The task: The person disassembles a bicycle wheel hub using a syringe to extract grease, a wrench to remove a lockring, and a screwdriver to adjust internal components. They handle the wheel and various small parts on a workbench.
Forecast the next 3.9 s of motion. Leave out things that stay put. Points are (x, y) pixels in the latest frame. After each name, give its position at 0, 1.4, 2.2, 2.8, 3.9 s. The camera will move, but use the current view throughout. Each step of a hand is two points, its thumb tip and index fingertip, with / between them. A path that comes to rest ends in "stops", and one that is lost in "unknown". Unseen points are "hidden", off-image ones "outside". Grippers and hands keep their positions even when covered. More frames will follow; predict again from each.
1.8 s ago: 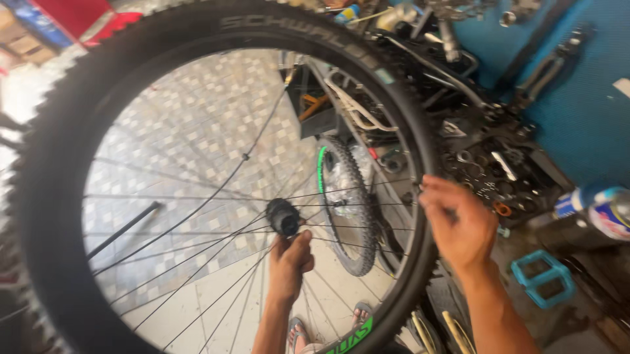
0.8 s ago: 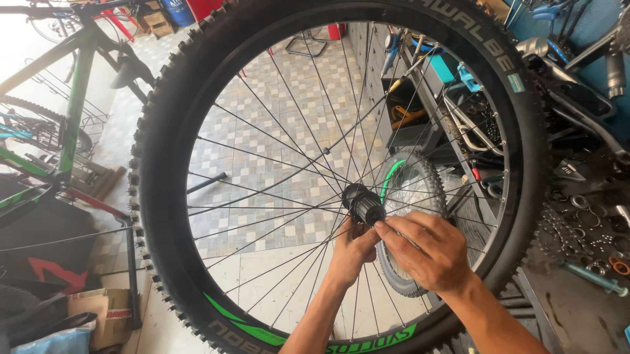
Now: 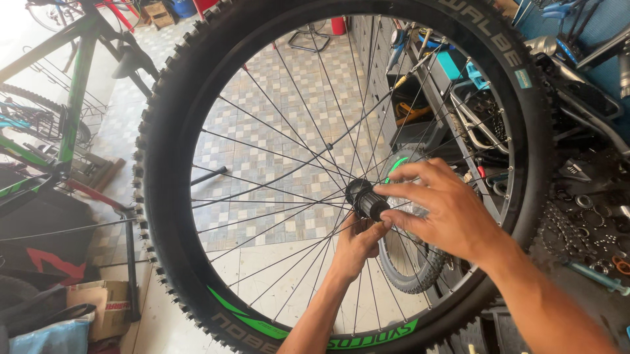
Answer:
bicycle wheel with black Schwalbe tire and green rim decals: (352, 187) (342, 172) (317, 185) (317, 181) (319, 180)
left hand: (387, 222)/(382, 214) (378, 205)/(370, 194) (352, 215)/(347, 210) (353, 215)/(347, 211) (360, 219)/(355, 213)
right hand: (387, 221)/(381, 191) (365, 196)/(361, 184) (346, 205)/(345, 180) (341, 202)/(345, 193) (348, 221)/(346, 199)

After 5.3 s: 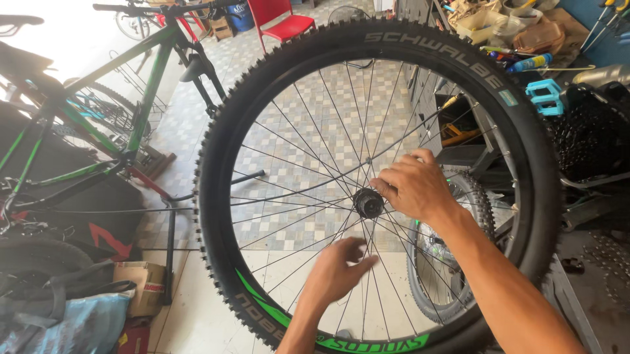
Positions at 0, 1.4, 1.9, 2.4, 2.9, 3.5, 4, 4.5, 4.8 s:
bicycle wheel with black Schwalbe tire and green rim decals: (369, 197) (372, 202) (375, 203) (372, 201) (374, 202) (348, 195) (371, 198) (441, 226) (461, 239)
left hand: (378, 259)/(363, 239) (350, 213)/(341, 210) (346, 219)/(338, 199) (350, 266)/(341, 248) (387, 251)/(388, 234) (384, 243)/(379, 241) (411, 264)/(401, 256) (469, 307)/(464, 290) (480, 324)/(476, 302)
right hand: (371, 182)/(387, 184) (354, 190)/(368, 194) (360, 190)/(377, 199) (376, 195)/(386, 199) (379, 200)/(390, 204) (376, 239)/(364, 221) (411, 256)/(403, 242) (473, 301)/(454, 274) (485, 316)/(469, 284)

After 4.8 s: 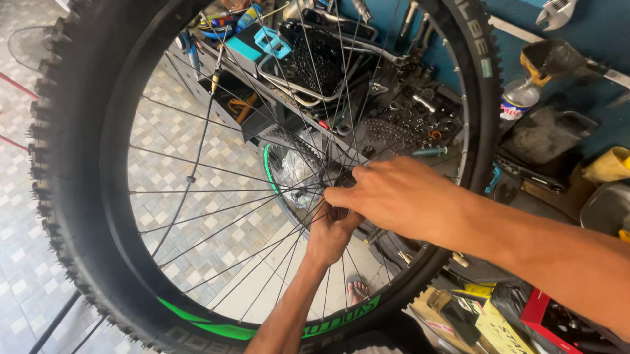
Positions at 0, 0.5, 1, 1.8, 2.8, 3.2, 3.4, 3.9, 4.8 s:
bicycle wheel with black Schwalbe tire and green rim decals: (310, 169) (240, 198) (179, 245) (177, 242) (159, 259) (150, 262) (148, 261) (157, 251) (158, 246)
scuffed dark metal tube: hidden hidden hidden (383, 96) (190, 277) (179, 287) (171, 295) (180, 280) (185, 264)
left hand: (364, 214)/(351, 202) (294, 226)/(291, 217) (234, 243)/(229, 238) (229, 235)/(224, 231) (215, 256)/(206, 256) (210, 260)/(204, 260) (211, 261)/(203, 259) (219, 255)/(212, 252) (220, 247)/(215, 245)
right hand: (362, 206)/(338, 195) (337, 212)/(324, 192) (372, 109)/(368, 94) (395, 96)/(398, 83) (227, 283)/(198, 263) (220, 297)/(178, 280) (216, 307)/(172, 293) (218, 293)/(179, 282) (220, 264)/(177, 263)

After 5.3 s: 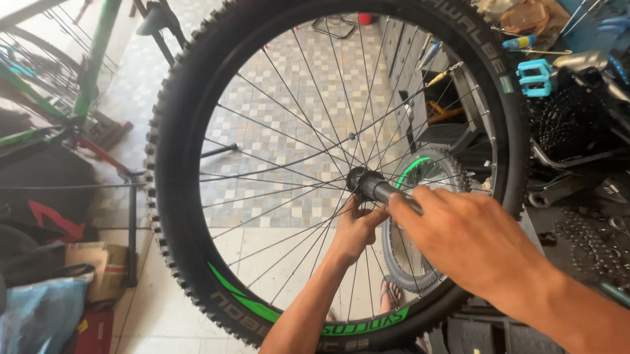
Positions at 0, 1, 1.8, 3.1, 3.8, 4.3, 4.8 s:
bicycle wheel with black Schwalbe tire and green rim decals: (351, 174) (343, 172) (346, 166) (344, 166) (331, 168) (300, 172) (313, 173)
scuffed dark metal tube: (400, 200) (428, 219) (407, 212) (433, 234) (594, 190) (511, 218) hidden
left hand: (387, 210)/(376, 199) (383, 209)/(374, 205) (392, 211)/(379, 195) (389, 213)/(378, 199) (373, 202)/(363, 193) (336, 205)/(335, 196) (340, 199)/(341, 196)
right hand: (426, 228)/(401, 199) (431, 241)/(440, 212) (419, 247)/(429, 218) (440, 259)/(446, 221) (607, 206)/(577, 189) (521, 235)/(504, 219) (568, 216)/(567, 225)

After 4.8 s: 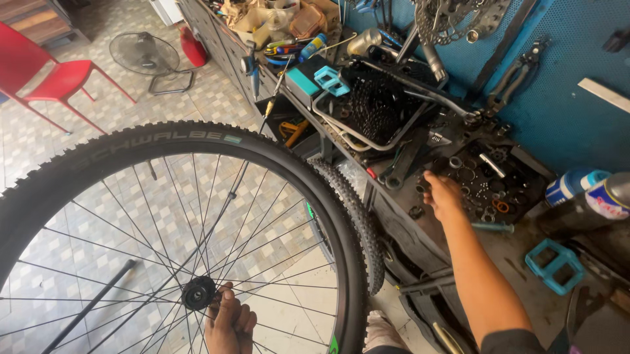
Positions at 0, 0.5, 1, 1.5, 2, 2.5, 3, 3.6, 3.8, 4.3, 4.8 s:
bicycle wheel with black Schwalbe tire and green rim decals: (182, 288) (208, 245) (211, 238) (212, 229) (214, 253) (186, 311) (163, 327) (162, 319) (163, 316) (170, 307) (170, 322)
smooth black tube: hidden hidden hidden (438, 137) (341, 210) (274, 343) outside outside outside outside outside
left hand: (228, 293)/(230, 285) (247, 249)/(249, 248) (255, 242)/(255, 240) (259, 234)/(257, 230) (268, 259)/(260, 255) (253, 316)/(246, 311) (232, 329)/(227, 323) (231, 324)/(224, 317) (239, 326)/(226, 317) (250, 324)/(232, 308) (253, 336)/(236, 319)
right hand: (423, 169)/(427, 175) (401, 156)/(406, 158) (422, 118)/(441, 114) (453, 133)/(467, 130) (365, 208)/(360, 187) outside/(280, 312) outside outside outside outside outside

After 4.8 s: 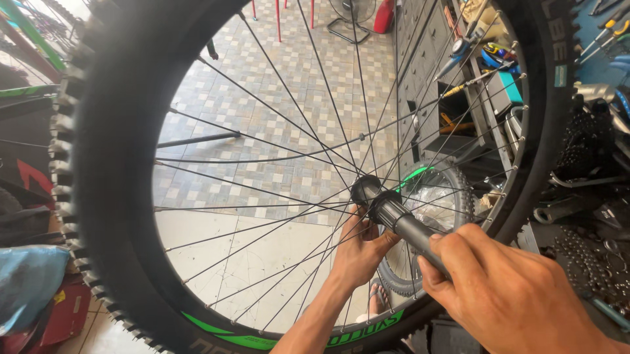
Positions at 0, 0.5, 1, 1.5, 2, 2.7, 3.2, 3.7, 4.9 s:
bicycle wheel with black Schwalbe tire and green rim decals: (346, 177) (347, 185) (334, 184) (299, 181) (326, 177) (394, 162) (429, 206) (525, 266) (620, 336)
smooth black tube: (421, 239) (420, 255) (510, 260) (503, 263) (557, 277) (564, 258) stops
left hand: (405, 230)/(386, 212) (398, 242)/(382, 222) (386, 230)/(373, 219) (346, 227)/(343, 213) (350, 207)/(350, 203) (409, 192)/(405, 190) (436, 246)/(434, 243) (519, 319)/(521, 310) outside
right hand: (431, 273)/(445, 248) (425, 287)/(439, 258) (495, 270)/(525, 242) (496, 285)/(518, 247) (551, 287)/(565, 273) (580, 264)/(594, 253) outside outside outside

